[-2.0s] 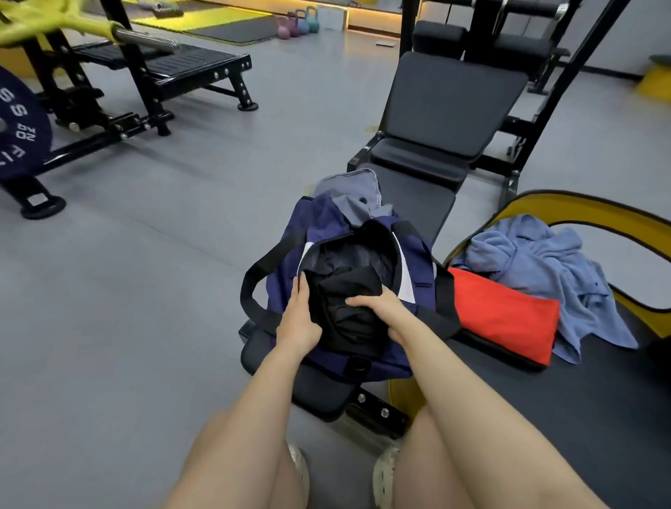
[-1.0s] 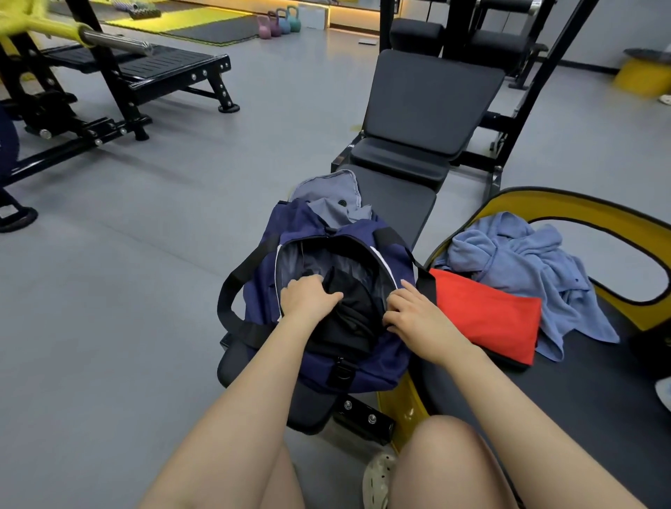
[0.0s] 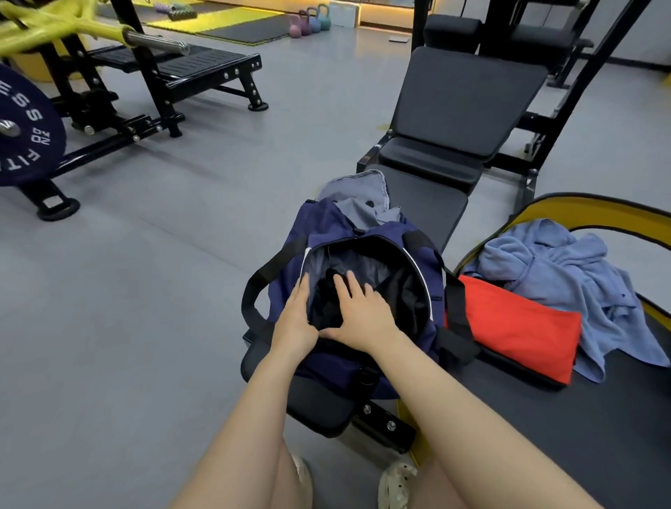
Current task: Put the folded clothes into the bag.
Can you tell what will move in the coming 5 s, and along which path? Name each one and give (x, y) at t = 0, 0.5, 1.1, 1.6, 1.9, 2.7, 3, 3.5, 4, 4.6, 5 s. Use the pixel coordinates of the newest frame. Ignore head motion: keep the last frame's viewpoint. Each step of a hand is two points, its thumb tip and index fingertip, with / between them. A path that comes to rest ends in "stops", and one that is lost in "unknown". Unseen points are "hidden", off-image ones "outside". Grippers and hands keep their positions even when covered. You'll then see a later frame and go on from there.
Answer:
black garment: (369, 299) (360, 305) (354, 307) (343, 314) (348, 309) (354, 311) (351, 318) (367, 318) (359, 316) stops
left hand: (305, 328)/(307, 270) (298, 328)/(302, 269) (291, 325)/(293, 266) (295, 314)/(307, 268) (380, 317)/(362, 286) (380, 297)/(387, 292) (385, 324)/(394, 302) (359, 308)/(375, 276) (292, 325)/(299, 265) (285, 314)/(291, 271) (293, 328)/(289, 272)
right hand: (320, 329)/(337, 273) (344, 289)/(350, 269) (313, 325)/(311, 280) (342, 298)/(345, 281) (413, 301)/(411, 285) (428, 288)/(423, 276) (425, 285)/(420, 275) (422, 291)/(429, 271) (317, 308)/(325, 281) (319, 349)/(309, 345) (315, 322)/(316, 296)

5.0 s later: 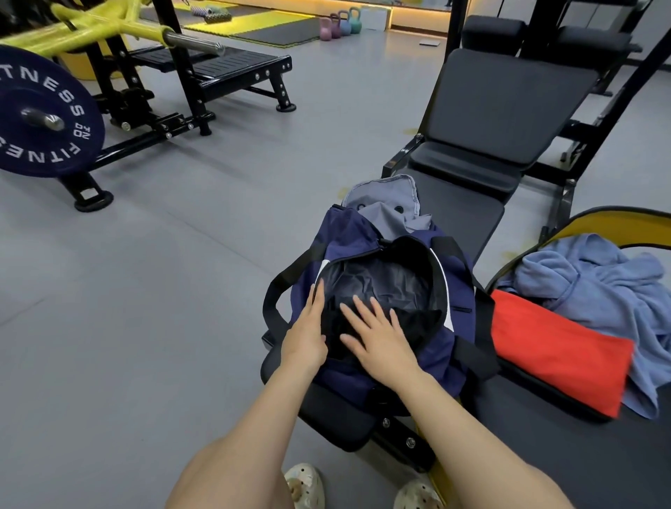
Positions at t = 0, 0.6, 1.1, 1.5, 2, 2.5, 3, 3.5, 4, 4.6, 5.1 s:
red folded garment: (562, 352) (562, 352) (562, 352) (562, 352) (558, 349) (567, 384) (580, 416) (562, 407) (545, 408) (572, 404) (545, 396)
left hand: (317, 335)/(316, 277) (326, 333)/(336, 279) (354, 328)/(355, 285) (365, 329)/(363, 290) (365, 327)/(364, 287) (367, 328)/(366, 292) (363, 333)/(365, 299) stops
right hand: (341, 331)/(342, 303) (343, 344)/(345, 308) (389, 309)/(393, 279) (499, 315)/(510, 294) (516, 363)/(509, 323) (536, 408)/(518, 367) (539, 450)/(533, 416) (605, 421)/outside (594, 413)/(620, 419) (660, 410)/outside (535, 397)/(561, 394)

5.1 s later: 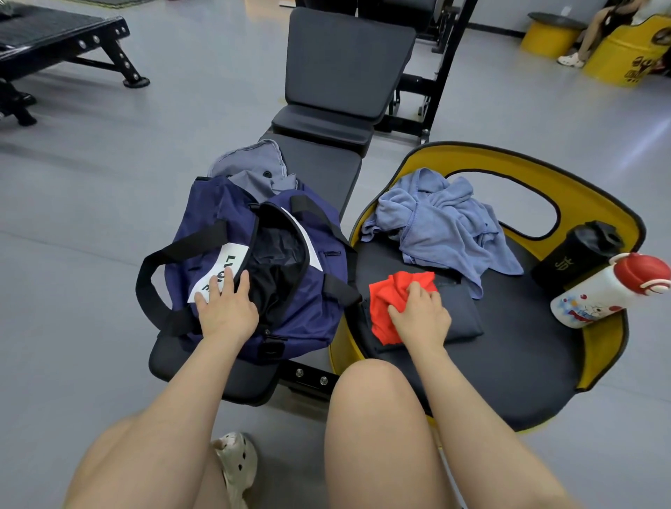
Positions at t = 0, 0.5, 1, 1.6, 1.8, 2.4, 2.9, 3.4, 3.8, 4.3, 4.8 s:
red folded garment: (401, 302) (408, 296) (426, 292) (335, 246) (265, 247) (254, 277) (250, 277) (258, 276) (249, 277) (254, 274) (256, 276)
left hand: (244, 296)/(240, 267) (241, 295)/(238, 267) (205, 307)/(215, 254) (187, 315)/(199, 251) (186, 314)/(198, 253) (195, 308)/(193, 253) (185, 314)/(189, 252) (200, 303)/(201, 241) (291, 289)/(269, 253) (284, 286)/(307, 256) (301, 273)/(293, 246)
right hand: (394, 306)/(411, 297) (391, 320)/(411, 287) (428, 304)/(444, 285) (340, 260)/(355, 228) (277, 257)/(285, 225) (233, 317)/(254, 293) (223, 301)/(218, 295) (217, 307)/(209, 301) (307, 251)/(314, 243) (323, 252)/(330, 266) (320, 253)/(328, 266)

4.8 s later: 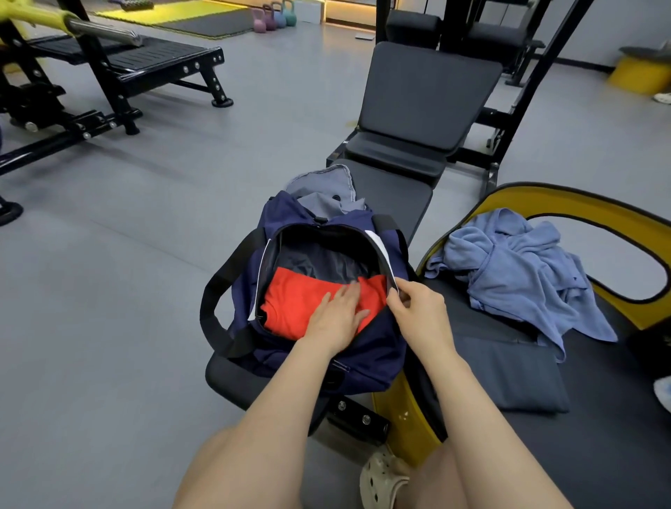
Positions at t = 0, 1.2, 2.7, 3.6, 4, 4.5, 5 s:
red folded garment: (320, 303) (302, 317) (322, 324) stops
dark gray folded garment: (510, 375) (510, 375) (504, 380) (439, 373) stops
left hand: (366, 307)/(360, 276) (334, 324)/(328, 302) (291, 315)/(293, 285) (293, 316)/(295, 286) (293, 316)/(295, 287) (273, 315)/(288, 281) (247, 330)/(273, 280)
right hand: (392, 290)/(399, 306) (352, 301)/(360, 275) (426, 360)/(458, 349) (443, 348)/(447, 341) (428, 355)/(443, 358) (454, 359)/(471, 362) (443, 359)/(472, 368)

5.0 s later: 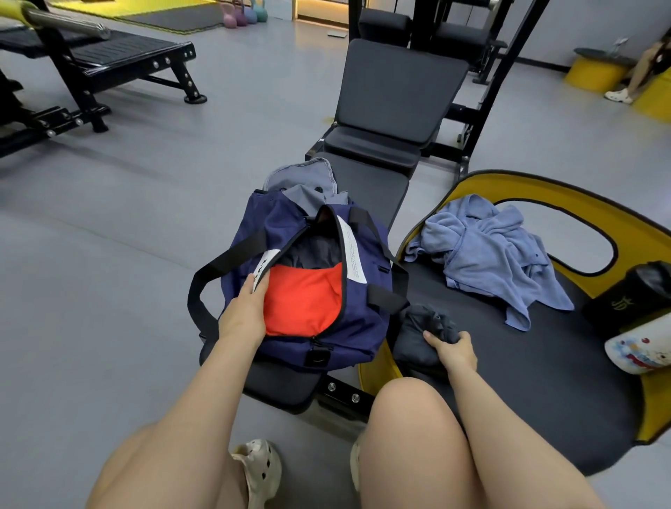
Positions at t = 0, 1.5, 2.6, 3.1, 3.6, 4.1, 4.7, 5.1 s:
dark gray folded garment: (425, 338) (313, 281) (318, 286) (315, 287) (301, 283) (298, 266) (296, 272) (303, 279)
left hand: (241, 313)/(264, 265) (244, 312)/(256, 252) (249, 302)/(266, 256) (297, 279)/(297, 245) (349, 278)/(344, 250) (286, 262)/(277, 244) (328, 275)/(323, 248) (345, 273)/(349, 254)
right hand: (424, 332)/(450, 339) (321, 281)/(332, 290) (269, 296)/(265, 275) (332, 267)/(340, 249) (368, 272)/(363, 276) (344, 288)/(352, 273) (369, 278)/(368, 284) (375, 282)/(374, 287)

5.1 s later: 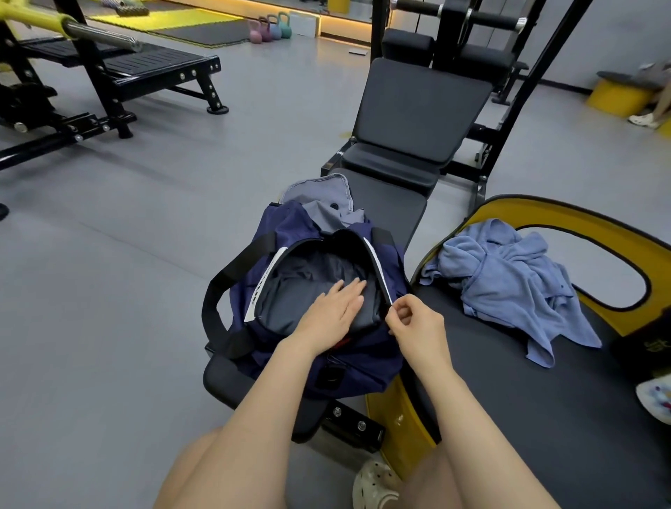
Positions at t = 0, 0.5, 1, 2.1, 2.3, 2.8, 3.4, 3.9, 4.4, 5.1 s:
navy duffel bag: (319, 296) (320, 296) (319, 297) (323, 280) (320, 288) (320, 291) (320, 298) (318, 300) stops
dark gray folded garment: (315, 301) (318, 303) (314, 311) (327, 295) (330, 300) (325, 307) (312, 323) (311, 323) (316, 328) (310, 332)
left hand: (359, 297)/(364, 277) (359, 303)/(356, 275) (327, 312)/(329, 287) (302, 228)/(314, 206) (315, 275)/(336, 244) (315, 336)/(332, 295) (302, 360)/(338, 321) (320, 345)/(345, 314) (315, 335)/(339, 316) (323, 350)/(340, 319)
right hand: (391, 310)/(390, 315) (391, 311)/(390, 317) (373, 305)/(373, 311) (371, 230)/(361, 238) (369, 251)/(359, 240) (371, 277)/(366, 263) (377, 283)/(361, 291) (352, 350)/(353, 343) (359, 354)/(361, 354) (348, 351)/(342, 341)

